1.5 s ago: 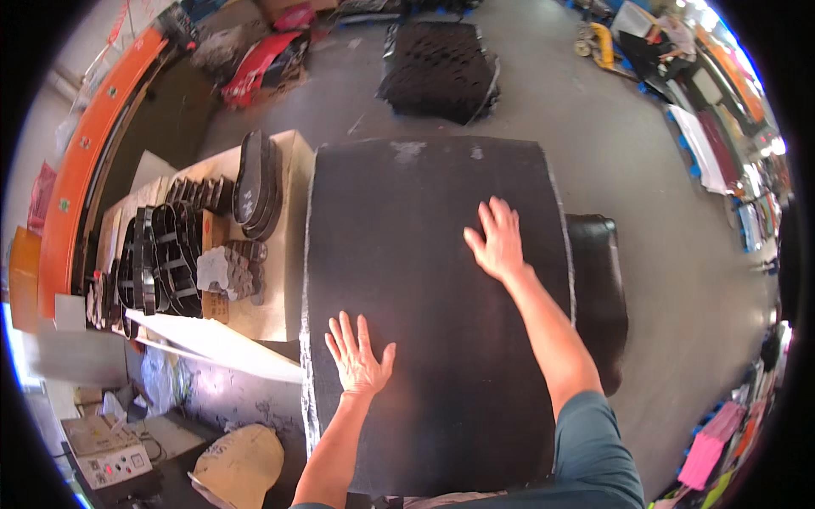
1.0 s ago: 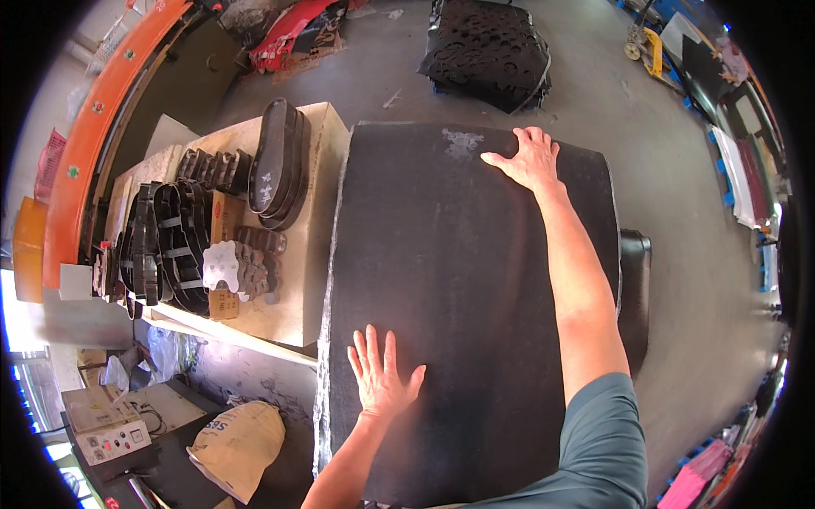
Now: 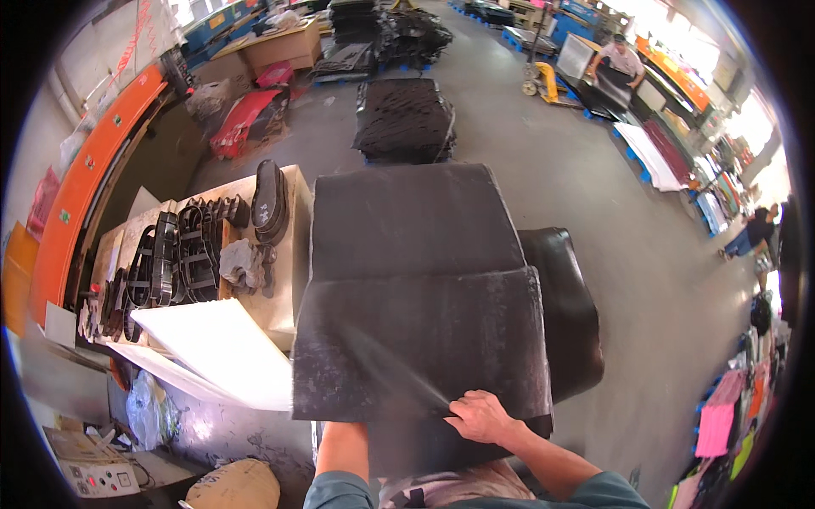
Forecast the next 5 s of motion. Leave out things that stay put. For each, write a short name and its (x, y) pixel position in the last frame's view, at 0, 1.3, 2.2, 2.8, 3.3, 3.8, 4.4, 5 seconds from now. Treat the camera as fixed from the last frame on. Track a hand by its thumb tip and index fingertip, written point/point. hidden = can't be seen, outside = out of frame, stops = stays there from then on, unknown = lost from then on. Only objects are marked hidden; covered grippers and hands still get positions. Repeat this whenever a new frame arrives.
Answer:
large black rubber sheet: (420, 344) (412, 506) hidden outside outside outside hidden hidden
left hand: (377, 354)/(367, 343) outside unknown
right hand: (442, 418)/(458, 415) outside unknown

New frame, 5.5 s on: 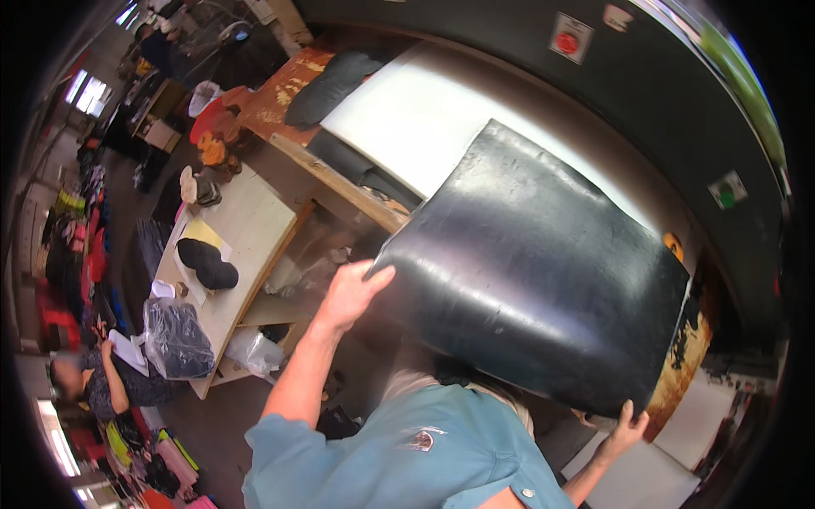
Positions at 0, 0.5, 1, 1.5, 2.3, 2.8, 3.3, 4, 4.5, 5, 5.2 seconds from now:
large black rubber sheet: (535, 274) (527, 235) (543, 227) (541, 225) (539, 191) (560, 197) (573, 214) (562, 195) (558, 174) (566, 180) (566, 180)
orange sole-shaped cutting die: (674, 247) (674, 247) (674, 247) (674, 247) (679, 270) (680, 281) (672, 254) (670, 267) (572, 131) (509, 80) (504, 78)
left hand: (395, 267)/(398, 273) (489, 139)/(475, 109) (526, 161)/(519, 129) (496, 188)/(488, 149) (534, 177)/(539, 146) (540, 168)/(549, 139) (549, 180)/(561, 151) (528, 162)/(534, 130) (488, 147)/(493, 115) (455, 141)/(472, 108) (454, 141)/(473, 110)
right hand: (631, 400)/(634, 400) (641, 238)/(662, 232) (627, 194)/(643, 192) (603, 198)/(620, 191) (648, 302)/(676, 296) (647, 311)/(676, 301) (622, 290)/(657, 283) (634, 319)/(667, 297) (545, 203)/(580, 181) (480, 129)/(515, 112) (472, 121)/(510, 111)

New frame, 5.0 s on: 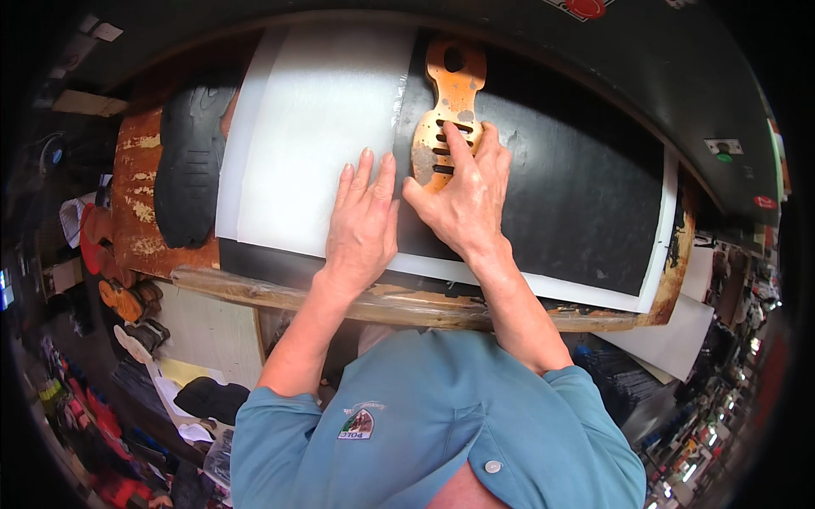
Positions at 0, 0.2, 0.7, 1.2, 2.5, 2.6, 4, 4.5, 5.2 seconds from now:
orange sole-shaped cutting die: (450, 121) (439, 118) (439, 141) (439, 141) (439, 141) (439, 141) (483, 55) (491, 61) (499, 84)
black slotted rubber sole piece: hidden hidden hidden hidden hidden hidden (342, 78) (198, 123) (220, 137)
sliding wooden press tray with white board: (420, 242) (420, 242) (447, 236) (466, 194) (419, 167) (419, 168) (377, 208) stops
left hand: (389, 205)/(390, 156) (388, 207)/(391, 158) (432, 300)/(434, 300) (433, 241)/(426, 245) (456, 221)/(439, 229) (455, 221)/(439, 228) (293, 131)/(311, 139) (182, 172)/(169, 168) (201, 165)/(200, 125)
right hand: (414, 179)/(448, 127) (397, 172)/(439, 125) (595, 215)/(591, 213) (719, 243)/(710, 235) (604, 204)/(601, 202) (586, 190)/(588, 181) (521, 99)/(493, 68) (530, 113)/(511, 77) (356, 72)/(362, 42)

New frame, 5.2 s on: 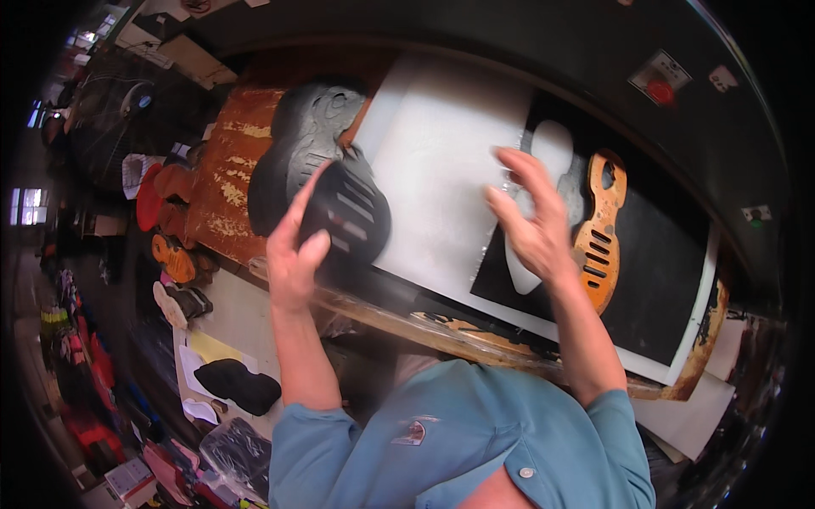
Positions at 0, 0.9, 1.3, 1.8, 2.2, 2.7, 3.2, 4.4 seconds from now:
black slotted rubber sole piece: (346, 210) (427, 268) (420, 264) (411, 275) (417, 260) (426, 240) (308, 144) (264, 153)
small black oval rubber scrap: hidden hidden hidden hidden hidden (509, 227) (679, 283) hidden
left hand: (325, 236)/(325, 184) (389, 277)/(409, 257) (381, 257)/(395, 243) (382, 251)/(395, 238) (375, 242)/(382, 222) (371, 234)/(380, 215) (285, 176)/(272, 161) (527, 271)/(536, 230)
right hand: (491, 199)/(500, 161) (467, 234)/(457, 217) (474, 228)/(462, 206) (441, 251)/(446, 248) (466, 267)/(462, 265) (507, 229)/(494, 228) (685, 280)/(677, 271) (560, 281)/(592, 242)

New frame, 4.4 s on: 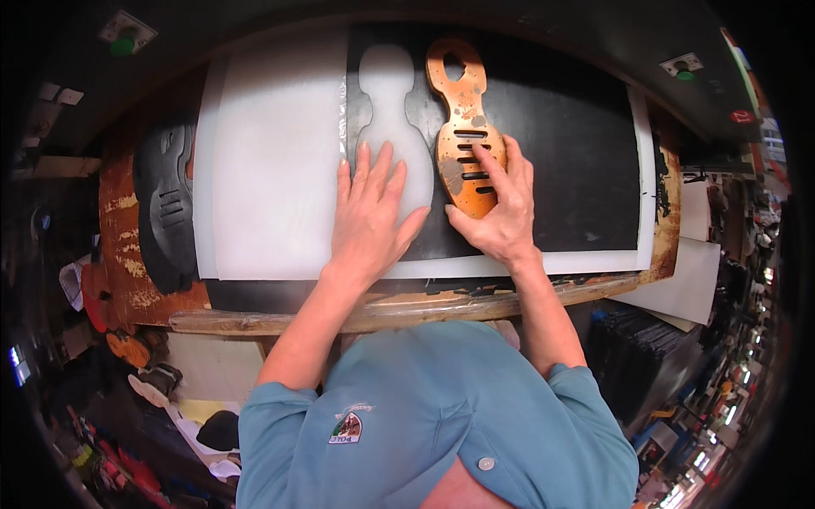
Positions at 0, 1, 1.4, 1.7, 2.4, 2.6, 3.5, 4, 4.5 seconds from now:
orange sole-shaped cutting die: (465, 130) hidden hidden hidden (468, 212) (461, 235) (507, 293) (517, 284) (504, 287)
black slotted rubber sole piece: hidden hidden hidden hidden hidden hidden (487, 362) (382, 336) (382, 369)
sliding wooden press tray with white board: (414, 261) (495, 245) (522, 228) (529, 239) (465, 329) (427, 427) stops
left hand: (416, 211)/(403, 164) (406, 244)/(396, 249) (403, 205)/(385, 216) (403, 207)/(382, 219) (421, 312)/(408, 320) (423, 330)/(418, 324) (473, 351)/(461, 351) (356, 358)/(357, 339) (362, 377)/(356, 344)
right hand: (457, 207)/(476, 150) (703, 183)/(692, 179) (594, 218)/(595, 224) (594, 223)/(594, 228) (561, 281)/(561, 271) (451, 299)/(487, 246) (512, 366)/(518, 301) (526, 366)/(524, 295) (485, 354)/(502, 330)

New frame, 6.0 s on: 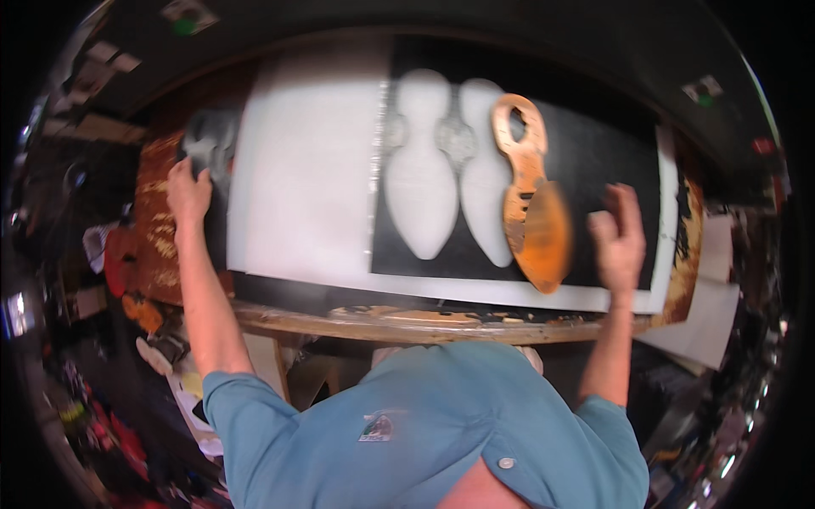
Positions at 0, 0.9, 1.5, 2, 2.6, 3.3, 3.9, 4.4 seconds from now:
orange sole-shaped cutting die: (530, 191) (544, 171) (532, 177) (498, 187) (498, 187) (498, 187) (507, 244) (552, 289)
black slotted rubber sole piece: (210, 159) (212, 189) stops
sliding wooden press tray with white board: (427, 280) (427, 280) (473, 296) (510, 290) (521, 289) (488, 313) (452, 405) (452, 405)
left hand: (203, 169)/(188, 157) (375, 206)/(377, 171) (446, 316)/(449, 315) (430, 289)/(420, 294) (424, 263)/(409, 264) (421, 299)/(405, 306) (459, 382)/(457, 376) (485, 367)/(482, 344)
right hand: (595, 226)/(619, 194) (528, 234)/(552, 192) (528, 254)/(564, 208) (668, 235)/(666, 232) (604, 275)/(603, 280) (590, 304)/(588, 303) (485, 348)/(519, 311) (529, 401)/(544, 345)

